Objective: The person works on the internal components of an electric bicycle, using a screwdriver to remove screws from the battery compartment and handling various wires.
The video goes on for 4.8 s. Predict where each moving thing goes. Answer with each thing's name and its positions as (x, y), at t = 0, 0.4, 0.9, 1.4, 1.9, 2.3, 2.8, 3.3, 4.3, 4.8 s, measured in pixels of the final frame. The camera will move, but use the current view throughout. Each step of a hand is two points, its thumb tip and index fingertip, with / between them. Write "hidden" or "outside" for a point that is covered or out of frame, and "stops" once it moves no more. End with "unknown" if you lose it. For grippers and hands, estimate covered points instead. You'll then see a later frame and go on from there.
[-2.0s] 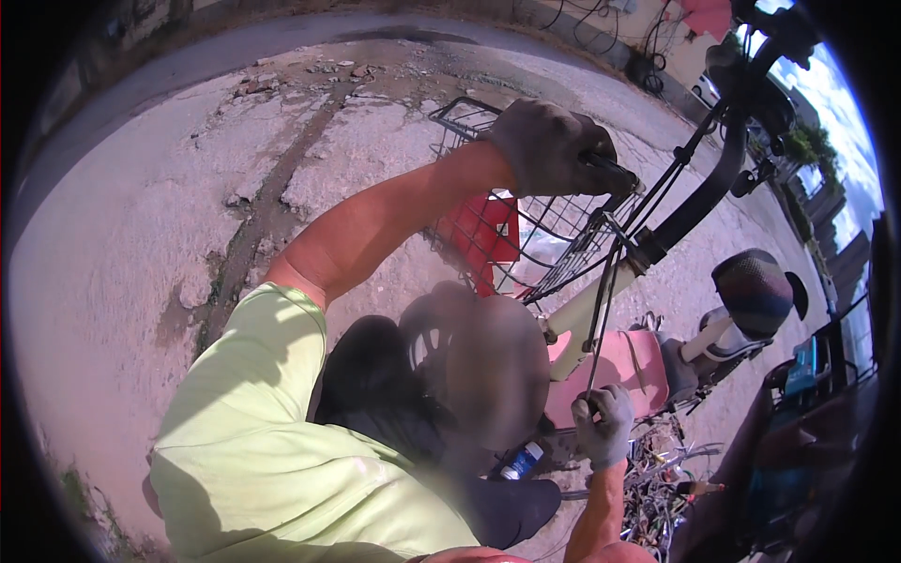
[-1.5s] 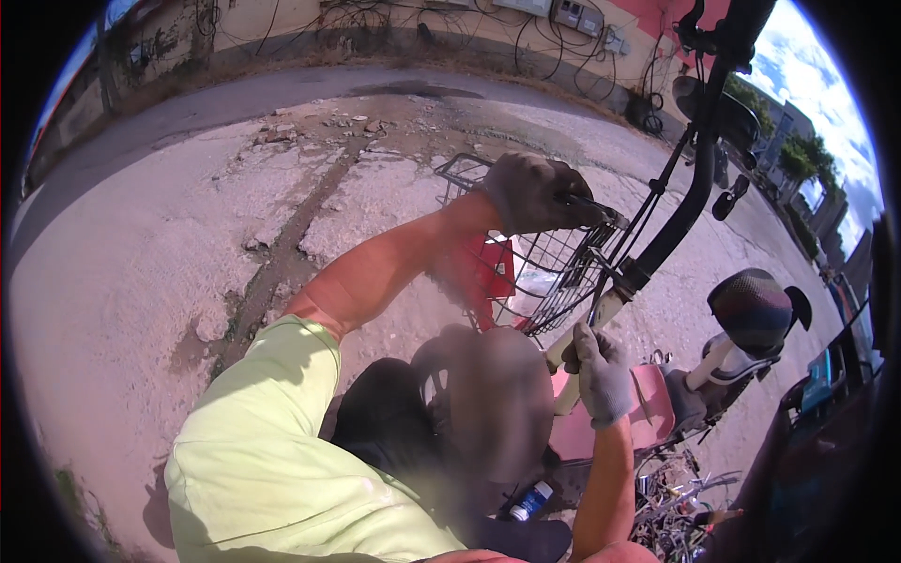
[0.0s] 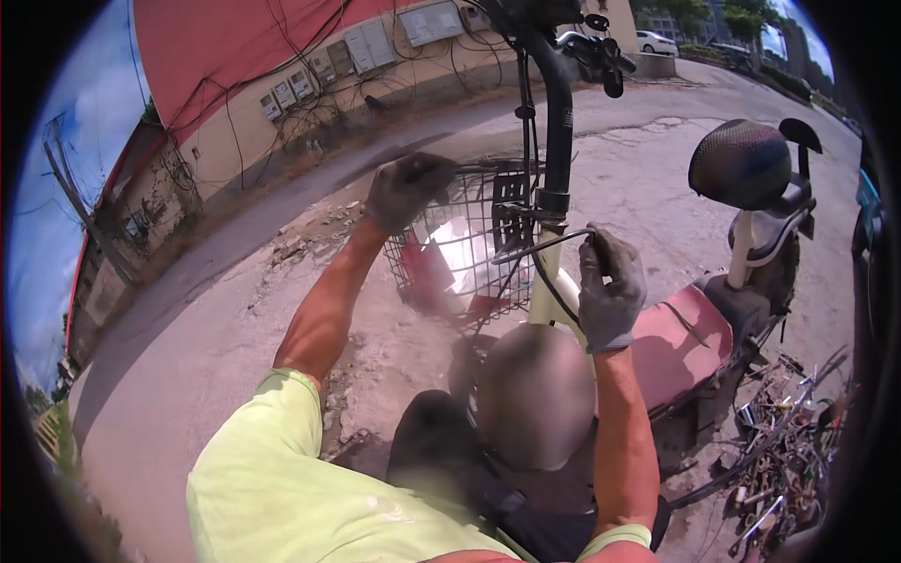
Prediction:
black brake cable: (556, 241) (527, 238) (506, 247) (539, 301) (558, 254) (519, 303) (581, 228) (576, 210) (567, 258) (565, 281)
left hand: (445, 171)/(450, 166) (449, 174)/(449, 171) (449, 175)/(450, 169) (454, 172)/(453, 166) (452, 174)/(454, 165) (457, 167)/(455, 165) (454, 174)/(449, 167) (453, 237)/(452, 212) (563, 287)/(570, 303) (568, 302)/(573, 308)
right hand: (582, 253)/(597, 225) (558, 294)/(586, 234) (556, 293)/(563, 238) (586, 293)/(586, 262) (581, 277)/(586, 276) (554, 302)/(559, 279) (570, 303)/(565, 295) (573, 299)/(566, 297) (587, 298)/(587, 296) (601, 460)/(600, 458)

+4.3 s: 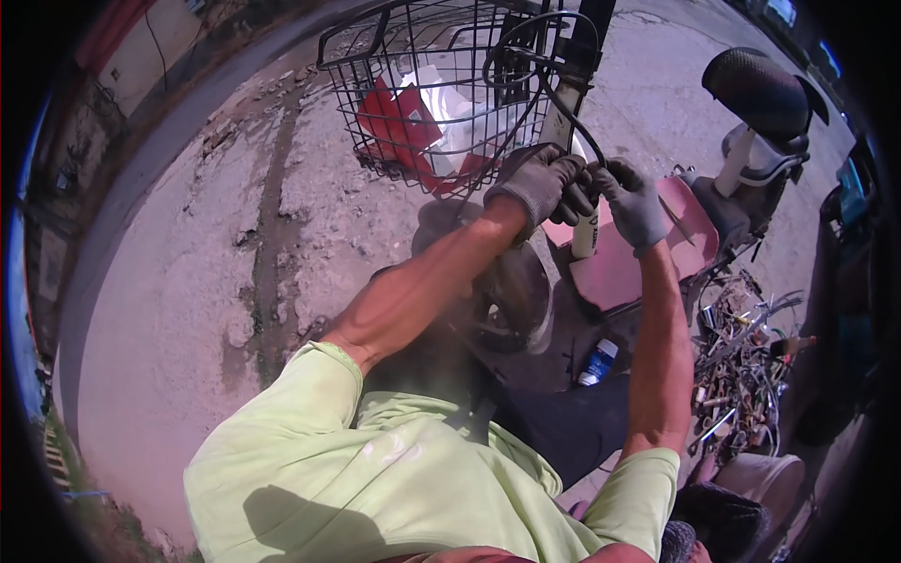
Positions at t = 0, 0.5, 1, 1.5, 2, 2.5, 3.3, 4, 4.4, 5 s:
black brake cable: (577, 124) (583, 151) (546, 142) (547, 131) (523, 107) (567, 151) (577, 90) (562, 113) (601, 185) (634, 219)
left hand: (576, 156)/(582, 176) (587, 175)/(586, 182) (563, 160)/(581, 184) (588, 176)/(598, 188) (578, 186)/(570, 178) (606, 180)/(630, 171) (633, 174)/(634, 205) (606, 182)/(600, 187) (596, 170)/(586, 175) (604, 156)/(590, 170)
right hand: (594, 173)/(591, 169) (583, 344)/(580, 341) (562, 322)/(560, 314) (570, 328)/(570, 313) (560, 326)/(565, 304) (571, 312)/(576, 308) (570, 310)/(570, 304) (579, 330)/(577, 322) (566, 319)/(564, 314) (565, 313)/(561, 310)

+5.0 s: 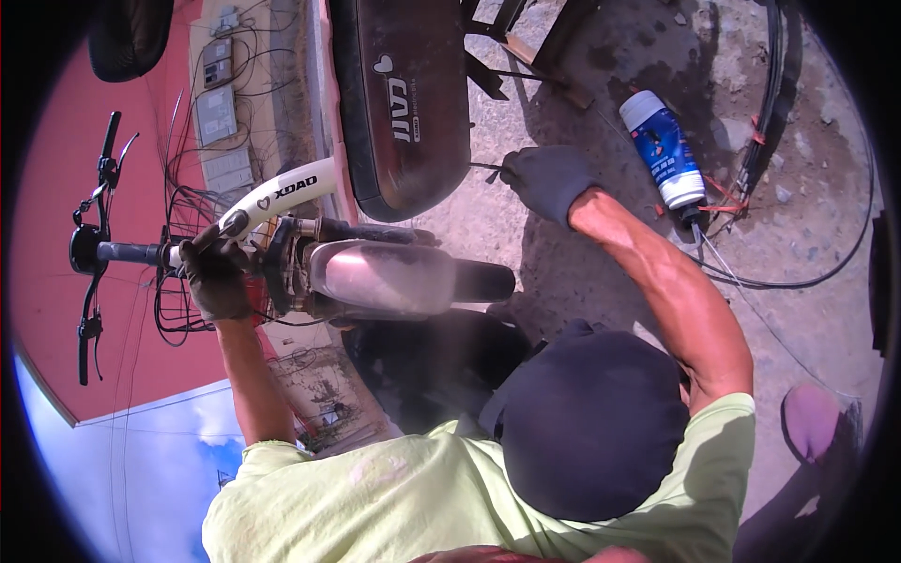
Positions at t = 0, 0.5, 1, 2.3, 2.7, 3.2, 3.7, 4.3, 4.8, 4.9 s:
black brake cable: (190, 251) (191, 254) (192, 251) (177, 258) (164, 264) (217, 233) (220, 226) (188, 278) stops
left hand: (185, 250)/(215, 228) (196, 228)/(239, 219) (167, 264)/(200, 256) (177, 232)/(218, 227) (165, 234)/(209, 231) (155, 252)/(201, 238) (149, 228)/(191, 218) (185, 261)/(211, 229) (181, 259)/(214, 224) (182, 257)/(215, 223)
right hand: (508, 175)/(514, 172) (506, 173)/(511, 171) (472, 168)/(479, 169) (473, 162)/(494, 169) (503, 172)/(505, 172) (512, 161)/(520, 168) (520, 162)/(517, 155) (523, 165)/(528, 153) (484, 165)/(502, 155) (491, 163)/(507, 155)

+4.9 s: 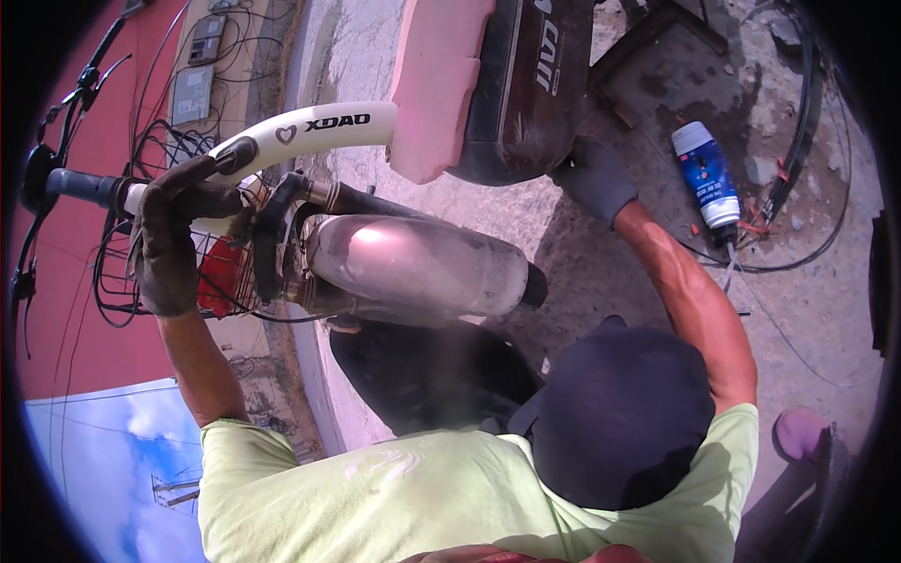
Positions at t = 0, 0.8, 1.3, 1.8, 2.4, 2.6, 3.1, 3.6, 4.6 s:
black brake cable: (144, 225) (128, 203) (168, 214) (154, 180) (248, 182) (220, 152) (214, 113) (203, 47) (212, 86)
left hand: (144, 190)/(201, 156) (147, 169)/(206, 162) (198, 160)/(235, 151) (149, 160)/(209, 173) (219, 153)/(247, 140) (172, 167)/(236, 178) (146, 166)/(231, 191) (142, 136)/(193, 197) (108, 165)/(192, 202)
right hand: (544, 161)/(553, 158) (550, 157)/(547, 143) (552, 170)/(553, 163) (572, 162)/(573, 156) (592, 168)/(596, 134) (597, 145)/(604, 100) (603, 150)/(608, 115) (594, 135)/(593, 122) (591, 166)/(594, 114)

